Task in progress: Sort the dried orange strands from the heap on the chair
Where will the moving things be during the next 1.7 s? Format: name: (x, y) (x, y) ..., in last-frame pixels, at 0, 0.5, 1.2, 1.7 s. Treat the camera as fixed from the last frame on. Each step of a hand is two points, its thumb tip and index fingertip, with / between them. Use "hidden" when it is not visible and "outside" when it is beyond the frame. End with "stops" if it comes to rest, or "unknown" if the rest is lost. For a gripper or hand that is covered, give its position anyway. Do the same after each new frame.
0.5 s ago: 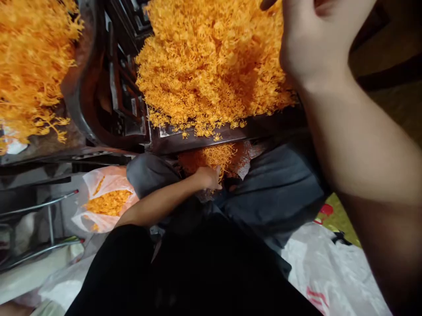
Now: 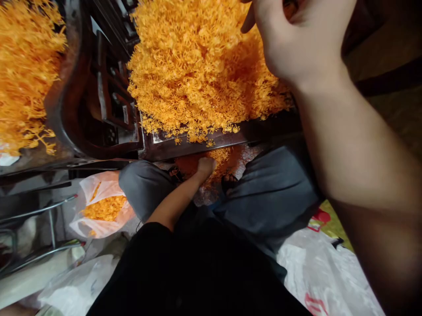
large heap of orange strands: (204, 63) (204, 63) (207, 28) (209, 21)
left hand: (217, 169)/(213, 164) (207, 165)/(206, 159) (220, 127)/(231, 120) unknown

